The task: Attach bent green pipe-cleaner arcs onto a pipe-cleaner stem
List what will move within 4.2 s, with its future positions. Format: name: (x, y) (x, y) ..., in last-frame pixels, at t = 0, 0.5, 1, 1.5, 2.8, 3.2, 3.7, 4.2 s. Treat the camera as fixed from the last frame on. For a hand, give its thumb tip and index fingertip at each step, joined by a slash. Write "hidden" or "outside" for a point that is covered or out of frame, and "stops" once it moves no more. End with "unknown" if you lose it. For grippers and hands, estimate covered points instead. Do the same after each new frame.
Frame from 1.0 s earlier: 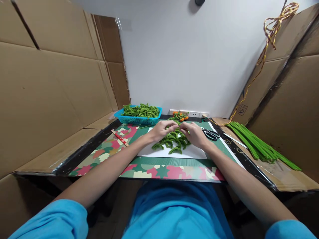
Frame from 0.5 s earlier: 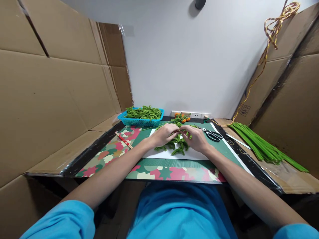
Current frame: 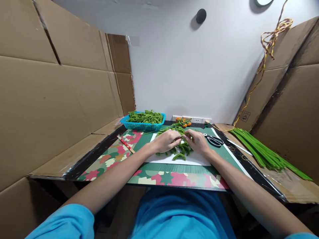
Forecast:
left hand: (182, 140)/(180, 143) (182, 141)/(180, 144) (182, 141)/(179, 144) (183, 137)/(178, 142) (185, 135)/(185, 128) (183, 129)/(178, 131) (177, 124)/(174, 128) (176, 124)/(173, 129)
right hand: (183, 136)/(184, 136) (185, 135)/(185, 136) (184, 135)/(185, 137) (184, 131)/(180, 131) (185, 133)/(180, 130) (182, 134)/(180, 134) (172, 154)/(170, 154) (169, 160)/(165, 154)

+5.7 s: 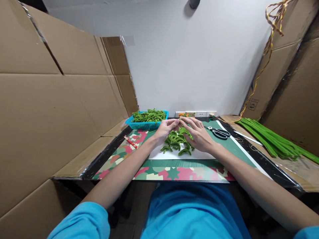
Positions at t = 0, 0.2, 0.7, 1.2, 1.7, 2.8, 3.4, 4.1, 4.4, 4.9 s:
small bent green pipe-cleaner piece: (179, 120) (179, 121) (183, 127) (184, 125) (186, 126) (185, 130) stops
left hand: (181, 120)/(182, 124) (181, 122)/(182, 126) (185, 126)/(183, 132) (183, 123)/(183, 127) (186, 127)/(183, 130) stops
right hand: (185, 134)/(178, 120) (185, 134)/(177, 122) (186, 131)/(180, 130) (186, 130)/(184, 132) (188, 130)/(186, 131) (187, 133)/(187, 136) (188, 133)/(187, 137) (185, 135)/(184, 136) (187, 133)/(186, 135) (190, 133)/(191, 136)

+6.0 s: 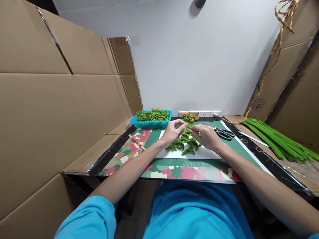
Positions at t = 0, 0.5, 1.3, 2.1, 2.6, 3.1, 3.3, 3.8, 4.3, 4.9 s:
right hand: (189, 130)/(193, 134) (190, 130)/(196, 137) (190, 131)/(195, 138) (190, 133)/(197, 141) (189, 132)/(193, 136) (193, 128)/(188, 127) (193, 127)/(189, 127) (194, 126)/(192, 127) stops

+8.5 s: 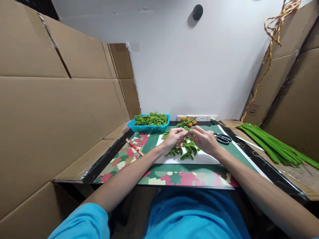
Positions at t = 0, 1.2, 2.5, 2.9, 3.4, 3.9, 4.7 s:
left hand: (189, 130)/(185, 136) (190, 129)/(186, 136) (191, 134)/(187, 136) (192, 132)/(188, 134) (184, 135)/(185, 136) (189, 135)/(187, 136) (195, 135)/(191, 139)
right hand: (190, 134)/(188, 134) (191, 133)/(189, 135) (189, 132)/(190, 135) (190, 130)/(191, 134) (188, 131)/(193, 136) stops

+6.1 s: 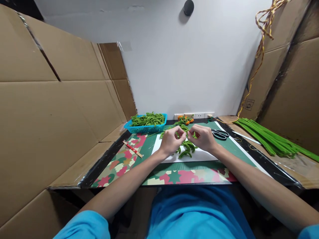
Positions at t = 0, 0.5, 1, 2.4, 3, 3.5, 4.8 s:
small bent green pipe-cleaner piece: (187, 133) (186, 133) (186, 134) (205, 154) stops
left hand: (187, 133)/(184, 136) (186, 133)/(183, 137) (185, 134)/(183, 137) (184, 135)/(184, 138) (184, 134)/(183, 137) (184, 137)/(184, 139) (175, 123)/(176, 123)
right hand: (189, 133)/(192, 137) (187, 134)/(191, 138) (188, 135)/(191, 139) (204, 131)/(211, 137) (244, 121)/(247, 121) (253, 125)/(254, 123) (198, 120)/(204, 128)

